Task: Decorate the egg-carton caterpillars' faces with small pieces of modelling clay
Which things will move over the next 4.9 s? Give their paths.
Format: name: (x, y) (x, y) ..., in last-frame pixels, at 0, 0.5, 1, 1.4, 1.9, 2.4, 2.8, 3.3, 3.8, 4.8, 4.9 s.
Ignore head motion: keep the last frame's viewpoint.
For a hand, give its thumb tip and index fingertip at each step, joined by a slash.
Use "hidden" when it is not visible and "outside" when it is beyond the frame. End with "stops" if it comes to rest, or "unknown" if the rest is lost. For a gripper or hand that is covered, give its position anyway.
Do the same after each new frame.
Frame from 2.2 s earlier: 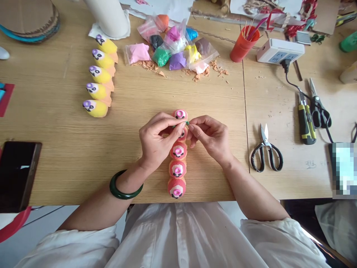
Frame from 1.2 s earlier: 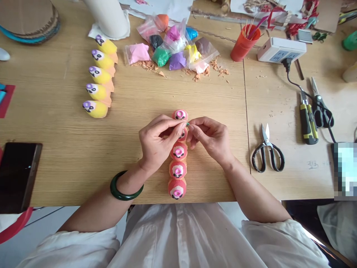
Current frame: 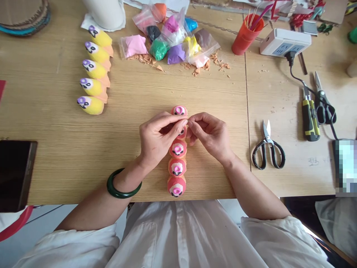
small green clay piece: (188, 121) (189, 117) (188, 110) (188, 110) (187, 111) (187, 111) (188, 111) (186, 112) (184, 113) stops
left hand: (186, 120)/(190, 120) (177, 114)/(182, 106) (173, 106)/(177, 104) (181, 108)/(182, 106) (179, 108)/(181, 108) (180, 106)/(181, 108) (180, 107)/(181, 107) (184, 110)/(180, 110) (179, 113)/(178, 114) unknown
right hand: (187, 120)/(189, 126) (191, 115)/(192, 121) (187, 105)/(189, 113) (189, 105)/(189, 111) (188, 105)/(189, 113) (188, 107)/(189, 114) (188, 104)/(189, 113) (183, 107)/(184, 115) (185, 108)/(181, 108) (186, 110)/(182, 112) (186, 111)/(182, 112)

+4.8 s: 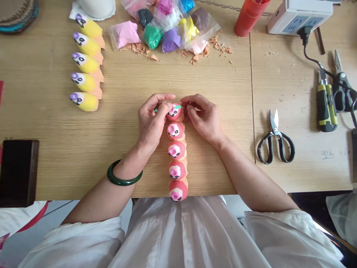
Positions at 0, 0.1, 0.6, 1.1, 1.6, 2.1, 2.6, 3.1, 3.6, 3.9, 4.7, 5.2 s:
small green clay piece: (178, 107) (180, 107) (182, 108) (184, 106) (185, 104) (184, 105) (183, 105) stops
green clay lump: (156, 110) (156, 110) (152, 112) (154, 113) (157, 109) (168, 119) hidden hidden hidden hidden hidden (158, 105)
right hand: (182, 102)/(179, 104) (183, 102)/(180, 104) (198, 103)/(187, 106) (191, 108)/(177, 105) (204, 103)/(189, 97) (174, 124)/(174, 113) (190, 115)/(186, 112) (184, 119)/(180, 112) (185, 118)/(183, 118) (183, 119)/(182, 119) (183, 117)/(184, 122) (188, 107)/(185, 117)

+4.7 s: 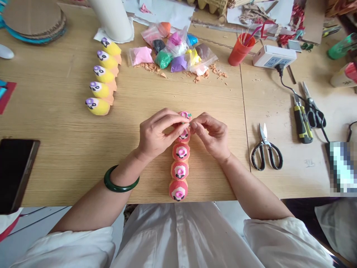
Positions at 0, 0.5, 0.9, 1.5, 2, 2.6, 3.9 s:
green clay lump: hidden (170, 113) (174, 122) (172, 119) (173, 123) (173, 122) (175, 124)
left hand: (187, 121)/(187, 122) (182, 119)/(182, 114) (189, 122)/(192, 119) (188, 117)/(190, 113) (187, 118)/(190, 120) stops
right hand: (191, 124)/(190, 129) (197, 116)/(191, 125) (192, 118)/(189, 131) (189, 121)/(191, 126) (188, 123)/(186, 123) (190, 120)/(191, 128) (190, 122)/(190, 125)

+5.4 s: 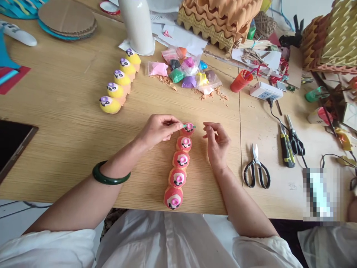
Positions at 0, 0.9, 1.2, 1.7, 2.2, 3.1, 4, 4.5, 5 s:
green clay lump: hidden hidden hidden hidden hidden hidden (166, 123) (169, 123) (170, 112)
left hand: (187, 128)/(182, 129) (184, 125)/(179, 128) (186, 125)/(182, 128) (187, 124)/(182, 128) (185, 122)/(179, 126) (182, 123)/(177, 130) (178, 132)/(180, 124) (181, 129)/(181, 125) (170, 114)/(178, 105)
right hand: (207, 127)/(202, 125) (204, 128)/(198, 127) (204, 128)/(198, 127) (203, 128)/(200, 125) (202, 129)/(198, 125) (201, 130)/(198, 126) (200, 130)/(197, 125) (199, 129)/(196, 123) (208, 126)/(205, 122)

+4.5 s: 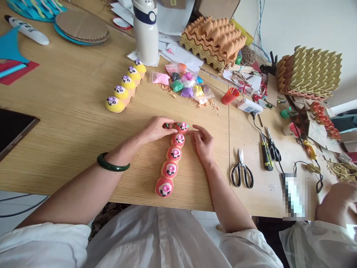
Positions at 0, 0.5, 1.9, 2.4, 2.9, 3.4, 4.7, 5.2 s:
green clay lump: (167, 125) (171, 115) hidden hidden (179, 125) hidden hidden hidden
left hand: (179, 131)/(178, 128) (171, 116)/(178, 110) (197, 136)/(188, 142) (196, 136)/(188, 142) (181, 127)/(181, 125) (194, 137)/(194, 135) (191, 133)/(191, 136) (191, 132)/(191, 135)
right hand: (194, 132)/(192, 127) (203, 130)/(199, 127) (192, 138)/(191, 137) (192, 138)/(190, 137) (201, 130)/(195, 134) (196, 132)/(191, 144) (191, 135)/(191, 138) (191, 134)/(191, 137)

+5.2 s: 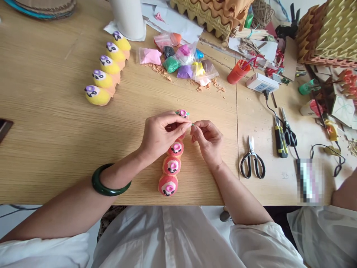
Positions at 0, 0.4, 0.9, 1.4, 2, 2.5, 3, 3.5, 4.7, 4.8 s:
small green clay piece: (192, 124) (193, 124) (188, 130) (187, 131) (186, 129) (186, 129) (187, 130) (184, 131) (182, 133) (182, 133)
left hand: (192, 123)/(192, 126) (191, 124)/(194, 126) (184, 115)/(185, 122) (184, 119)/(185, 125) (185, 121)/(185, 126) (185, 123)/(183, 128) (182, 129)/(184, 127) (182, 126)/(184, 127) (166, 102)/(170, 103) (165, 98)/(166, 103)
right hand: (192, 126)/(192, 128) (194, 124)/(194, 127) (187, 126)/(191, 132) (184, 129)/(188, 133) (184, 127)/(187, 132) (183, 127)/(186, 132) (184, 125)/(185, 132) (189, 121)/(186, 133) (292, 162)/(293, 163) (252, 148)/(252, 144)

